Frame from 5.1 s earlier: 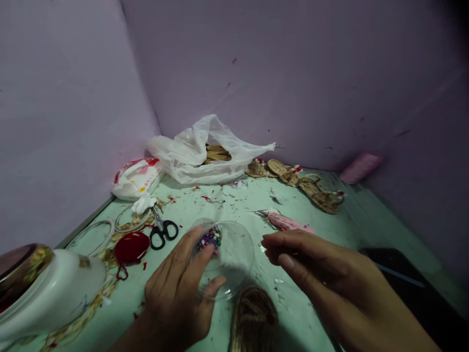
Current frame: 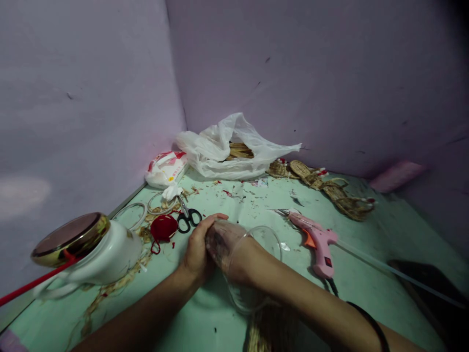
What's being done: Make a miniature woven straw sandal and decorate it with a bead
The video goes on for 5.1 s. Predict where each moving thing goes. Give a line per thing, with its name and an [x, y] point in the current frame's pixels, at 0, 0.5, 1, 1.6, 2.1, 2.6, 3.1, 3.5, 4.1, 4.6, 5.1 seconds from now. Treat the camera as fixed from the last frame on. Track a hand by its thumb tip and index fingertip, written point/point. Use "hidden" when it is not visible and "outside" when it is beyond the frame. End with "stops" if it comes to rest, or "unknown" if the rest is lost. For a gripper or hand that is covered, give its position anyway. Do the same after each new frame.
clear plastic cup of colored beads: [240, 258] [243, 255] [241, 248] [236, 242] [233, 238] [229, 234] [228, 232] [228, 231] [218, 216] [215, 199] [216, 192]

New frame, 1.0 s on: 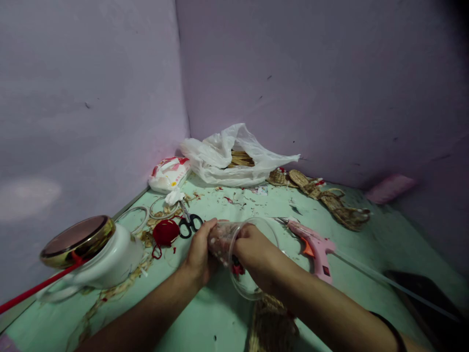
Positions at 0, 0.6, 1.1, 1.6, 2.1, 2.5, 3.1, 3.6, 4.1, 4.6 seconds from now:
clear plastic cup of colored beads: [242, 254] [238, 249] [235, 245] [230, 240] [229, 239] [230, 238] [220, 223] [217, 205] [218, 199] [218, 199]
few small white beads: hidden hidden hidden hidden hidden hidden hidden hidden [275, 260] [316, 315]
right hand: [218, 247]/[211, 248] [241, 236]/[235, 223] [240, 242]/[237, 224] [234, 244]/[224, 222] [239, 242]/[224, 216] [242, 247]/[225, 213] [263, 209]/[267, 187] [235, 217]/[233, 198] [277, 247]/[261, 238] [327, 291]/[304, 282]

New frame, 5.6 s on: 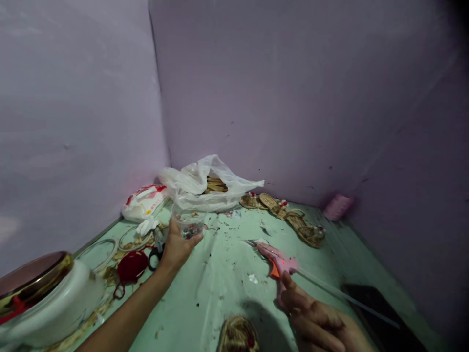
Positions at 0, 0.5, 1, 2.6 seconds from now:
clear plastic cup of colored beads: [191, 222] [215, 297] [226, 300] [227, 282]
left hand: [202, 233]/[185, 213] [212, 298]/[201, 259] [219, 309]/[209, 261] [191, 297]/[198, 252]
right hand: [309, 323]/[304, 298] [322, 280]/[342, 298] [269, 306]/[261, 320] [197, 278]/[195, 280]

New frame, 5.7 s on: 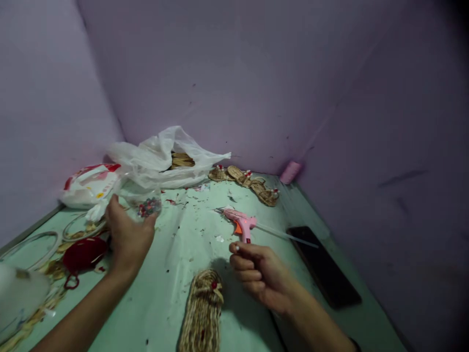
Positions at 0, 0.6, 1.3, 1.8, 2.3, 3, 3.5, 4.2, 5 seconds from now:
pink hot glue gun: [242, 221] [242, 221] [242, 221] [242, 221] [242, 221] [242, 221] [242, 221] [245, 217] [221, 233]
small white bead: [237, 247] [212, 243] [182, 238] [170, 241] [174, 241] [177, 242] [179, 243] [188, 248] [195, 273]
left hand: [157, 212]/[138, 199] [229, 271]/[238, 275] [185, 241]/[182, 246] [172, 240]/[174, 249] [173, 240]/[176, 249] [175, 242]/[178, 249] [179, 243]/[180, 248] [188, 248]/[187, 252] [197, 268]/[190, 284]
right hand: [238, 245]/[241, 250] [239, 269]/[241, 279] [263, 239]/[267, 233] [206, 221]/[202, 219] [201, 222]/[197, 220] [202, 248]/[185, 255] [230, 228]/[225, 225] [237, 237]/[239, 234] [196, 275]/[200, 267]

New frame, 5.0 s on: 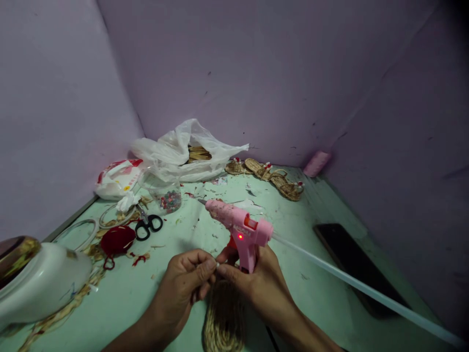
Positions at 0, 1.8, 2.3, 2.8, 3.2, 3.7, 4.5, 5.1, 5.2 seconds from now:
pink hot glue gun: [242, 227] [322, 306] [308, 305] [307, 305] [307, 306] [308, 306] [260, 226] [253, 229] [253, 229]
miniature woven straw sandal with red bead: [224, 318] [224, 318] [224, 318] [224, 318] [224, 318] [224, 318] [224, 318] [233, 308] [232, 306]
small white bead: [218, 265] [211, 247] [211, 247] [211, 247] [211, 247] [211, 247] [220, 260] [236, 289] [236, 290]
left hand: [220, 261]/[213, 275] [211, 246]/[209, 253] [210, 248]/[208, 251] [211, 247]/[209, 252] [211, 247]/[209, 251] [211, 248]/[209, 251] [218, 264]/[220, 266] [231, 295]/[242, 291] [232, 295]/[241, 293]
right hand: [219, 267]/[222, 259] [326, 329]/[312, 321] [316, 330]/[302, 322] [315, 332]/[300, 322] [314, 330]/[300, 322] [315, 332]/[301, 321] [260, 239]/[264, 245] [245, 296]/[239, 293] [245, 294]/[239, 296]

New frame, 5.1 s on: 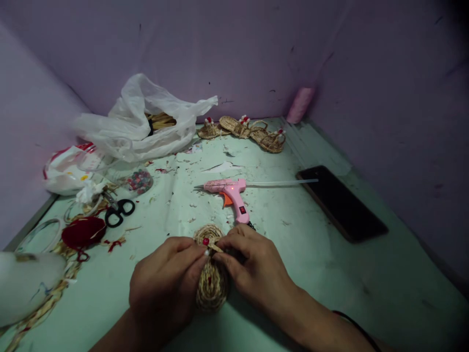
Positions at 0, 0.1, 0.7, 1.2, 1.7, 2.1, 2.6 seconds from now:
small white bead: [207, 252] [207, 253] [200, 263] [200, 264] [212, 240] hidden hidden
left hand: [202, 259]/[213, 253] [202, 258]/[211, 254] [194, 267]/[200, 271] [196, 264]/[181, 270] [187, 240]/[182, 237] [192, 237]/[191, 236] [192, 238]/[194, 241]
right hand: [220, 255]/[215, 253] [219, 253]/[215, 257] [217, 259]/[210, 266] [211, 270]/[205, 274] [220, 248]/[216, 245] [232, 239]/[224, 233] [223, 238]/[217, 236]

